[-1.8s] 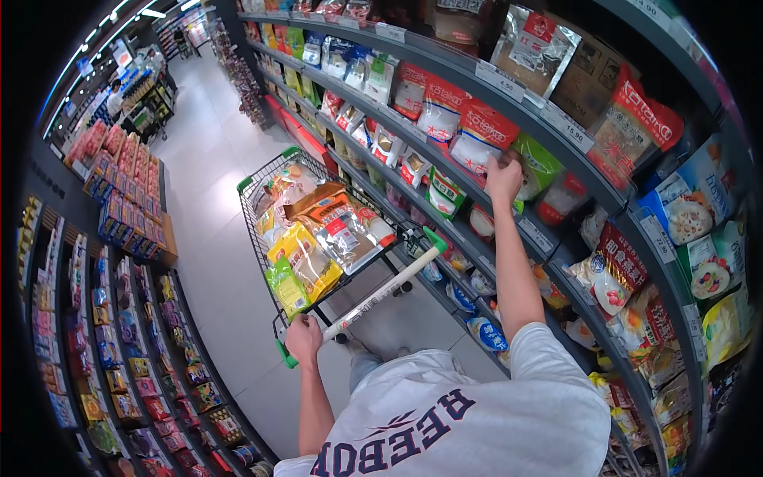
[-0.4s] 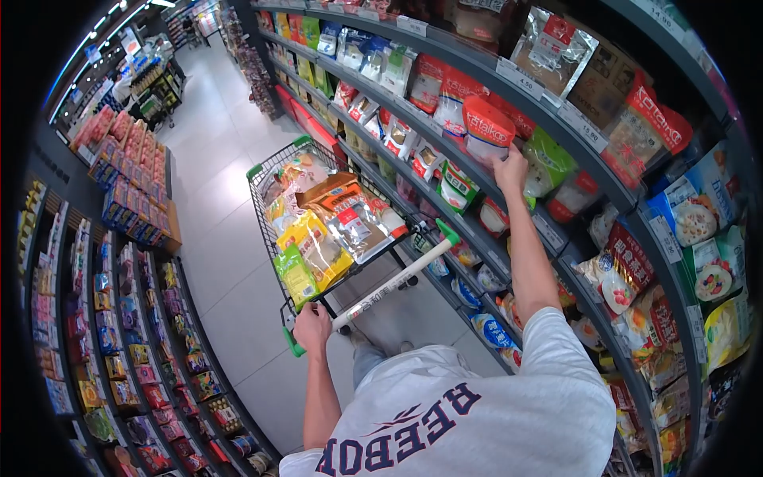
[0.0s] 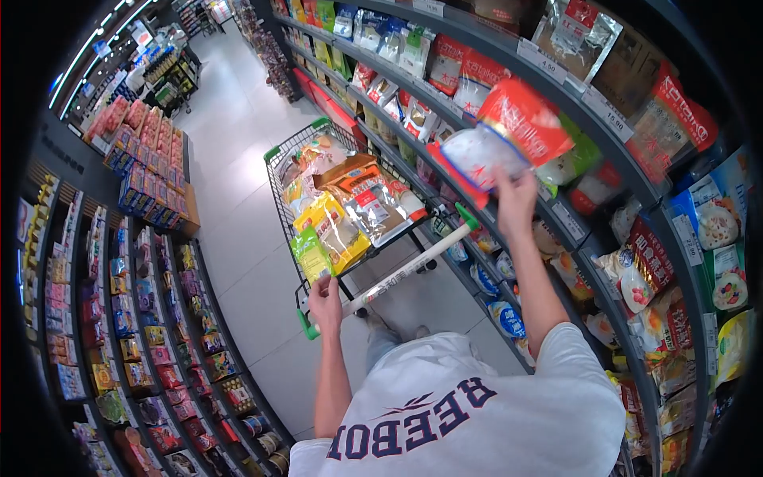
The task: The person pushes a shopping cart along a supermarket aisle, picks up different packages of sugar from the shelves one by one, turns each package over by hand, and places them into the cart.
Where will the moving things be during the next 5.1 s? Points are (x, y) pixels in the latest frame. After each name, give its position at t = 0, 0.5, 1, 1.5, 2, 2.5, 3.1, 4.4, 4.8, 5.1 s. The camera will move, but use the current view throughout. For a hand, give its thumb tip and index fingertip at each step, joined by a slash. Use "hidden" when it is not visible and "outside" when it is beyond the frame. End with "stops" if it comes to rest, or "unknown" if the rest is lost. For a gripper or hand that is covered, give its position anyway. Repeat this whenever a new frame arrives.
red and white Taikoo sugar bag: (501, 143) (400, 271) (390, 268) (387, 268) (388, 266) (390, 267) stops
left hand: (332, 280)/(330, 278) (390, 295)/(382, 270) (383, 290)/(380, 277) (367, 280)/(379, 278) (358, 278)/(377, 276) stops
right hand: (495, 167)/(501, 158) (418, 281)/(414, 262) (403, 298)/(403, 266) stops

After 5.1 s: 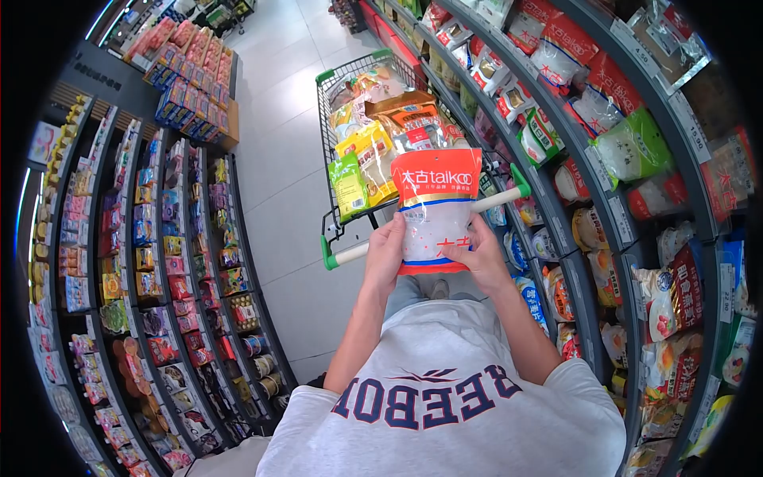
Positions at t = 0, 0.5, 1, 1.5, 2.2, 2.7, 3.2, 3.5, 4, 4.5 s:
red and white Taikoo sugar bag: (438, 210) (421, 184) (458, 207) (454, 202) (452, 204) (450, 209) (448, 209) (448, 208) (450, 207) (451, 201)
left hand: (399, 213)/(421, 219) (413, 219)/(416, 208) (429, 242)/(417, 213) (421, 242)/(409, 224) (407, 226)/(407, 230) (400, 227)/(403, 230) (395, 224)/(398, 228) (395, 224)/(399, 227) (398, 222)/(401, 227) (402, 219)/(404, 224)
right hand: (443, 248)/(451, 212) (439, 250)/(453, 205) (468, 238)/(452, 220) (452, 234)/(452, 215) (485, 219)/(471, 214) (486, 220)/(477, 220) (490, 219)/(484, 224) (491, 220)/(485, 223) unknown

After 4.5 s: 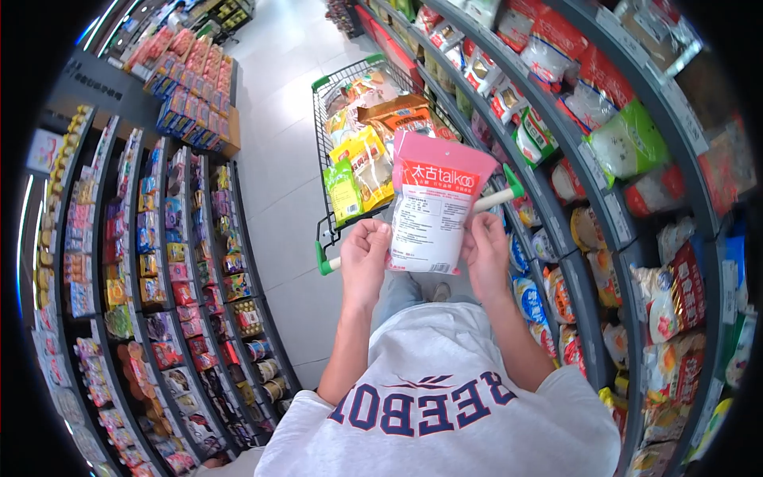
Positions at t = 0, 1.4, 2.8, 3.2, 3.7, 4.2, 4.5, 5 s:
shopping cart with green trim: (386, 143) (346, 137) (338, 139) (339, 140) (338, 140) (341, 147) (338, 146) (348, 125)
red and white Taikoo sugar bag: (435, 205) (425, 138) (342, 94) (343, 91) (320, 94) (340, 90) (332, 94) (331, 93)
left hand: (385, 224)/(388, 229) (336, 229)/(335, 232) (329, 227)/(325, 225) (329, 227)/(324, 226) (327, 225)/(323, 224) (329, 221)/(326, 221) (334, 222)/(329, 223) (343, 223)/(332, 208)
right hand: (478, 218)/(474, 220) (408, 137)/(415, 127) (328, 97)/(344, 89) (331, 100)/(335, 89) (306, 95)/(298, 82) (326, 105)/(325, 89) (320, 100)/(321, 83) (340, 148)/(339, 125)

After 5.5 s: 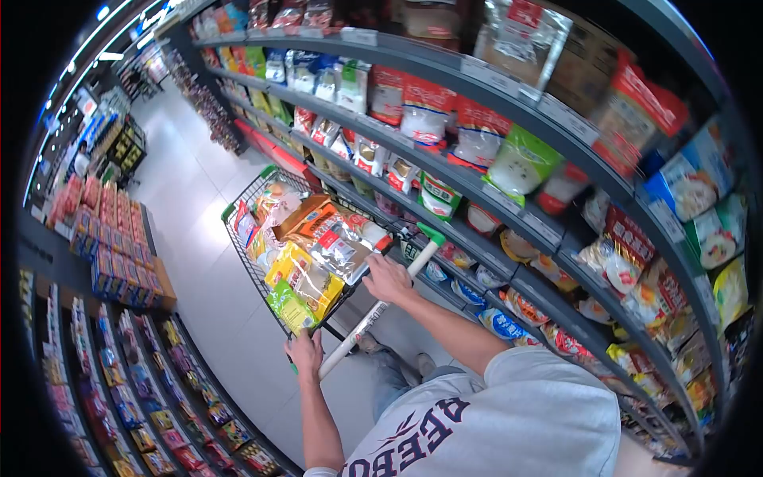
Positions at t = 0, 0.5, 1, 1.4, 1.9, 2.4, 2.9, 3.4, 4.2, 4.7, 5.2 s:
shopping cart with green trim: (312, 248) (309, 252) (295, 265) (298, 267) (297, 267) (295, 271) (299, 268) (301, 266) (302, 261) (297, 256) (279, 271)
green and white sugar bag: (439, 197) (439, 197) (439, 197) (439, 197) (439, 197) (439, 197) (439, 197) (438, 195) (433, 195) (361, 221) (289, 344)
left hand: (318, 332)/(307, 331) (314, 334)/(304, 335) (298, 345)/(283, 341) (293, 348)/(279, 341) (296, 352)/(281, 343) (295, 351)/(279, 343) (295, 349)/(280, 342) (296, 350)/(280, 341) (297, 351)/(281, 342) (294, 348)/(271, 340) (278, 382)/(276, 367)
right hand: (367, 280)/(370, 260) (373, 280)/(379, 269) (357, 306)/(362, 297) (355, 314)/(360, 309) (355, 314)/(357, 312) (353, 312)/(356, 312) (352, 307)/(359, 293) (434, 218)/(453, 210) (434, 202)/(441, 205) (374, 209)/(374, 203) (265, 322)/(265, 314)

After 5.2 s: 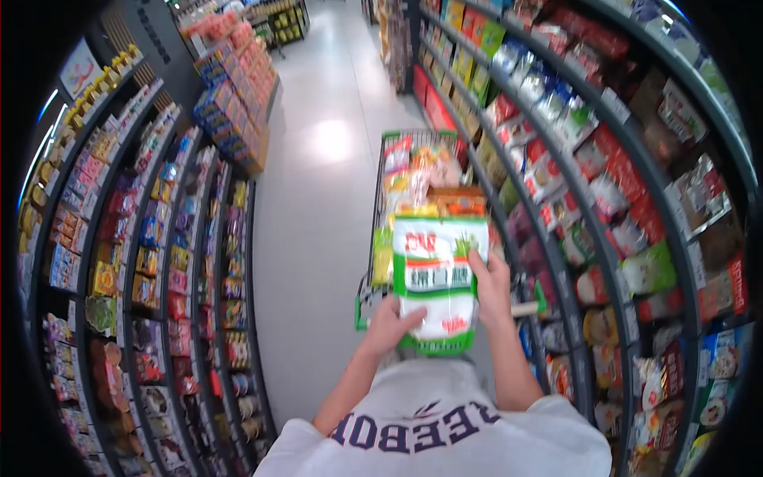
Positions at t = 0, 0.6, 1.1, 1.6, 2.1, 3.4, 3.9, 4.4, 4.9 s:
green and white sugar bag: (439, 284) (399, 304) (401, 293) (498, 301) (520, 341) (545, 348) (538, 348) (537, 349) (497, 376)
left hand: (425, 311)/(423, 297) (387, 347)/(384, 317) (403, 364)/(382, 330) (461, 396)/(429, 381) (517, 412)/(489, 388) (507, 423)/(510, 422) (508, 420)/(513, 417) (510, 416)/(513, 413) (507, 408)/(496, 392)
right hand: (468, 255)/(464, 248) (404, 333)/(414, 305) (431, 340)/(450, 300) (526, 335)/(500, 319) (548, 372)/(539, 356) (576, 372)/(567, 360) (571, 365)/(558, 356) (581, 362)/(566, 356) (548, 381)/(530, 378)

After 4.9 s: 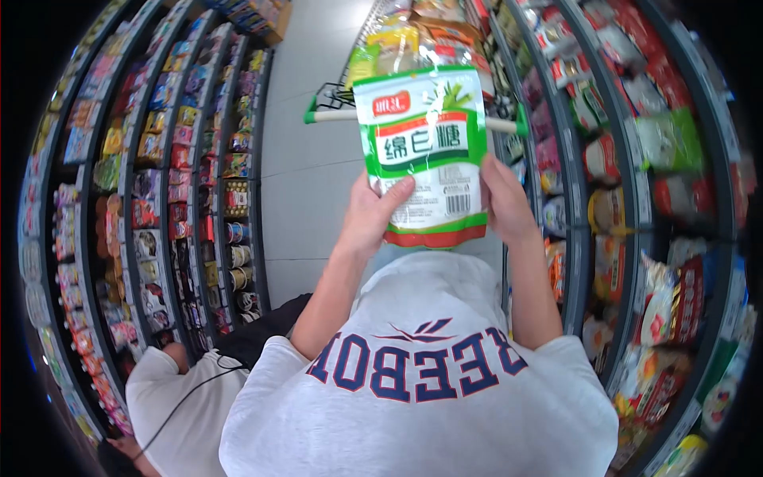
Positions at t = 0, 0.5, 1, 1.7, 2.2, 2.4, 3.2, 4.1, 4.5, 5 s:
green and white sugar bag: (424, 157) (384, 139) (382, 130) (388, 132) (397, 136) (401, 136) (388, 141) stops
left hand: (412, 180)/(408, 163) (338, 154)/(366, 145) (317, 146)/(359, 134) (318, 146)/(365, 134) (326, 149)/(372, 139) (328, 150)/(375, 139) (320, 154)/(368, 144) (315, 151)/(364, 140) stops
right hand: (482, 157)/(457, 151) (489, 245)/(494, 260) (486, 232)/(488, 250) (487, 232)/(491, 249) (497, 175)/(487, 184) (476, 169)/(461, 152) (420, 226)/(424, 171) (413, 224)/(418, 167) (411, 223)/(417, 168) unknown

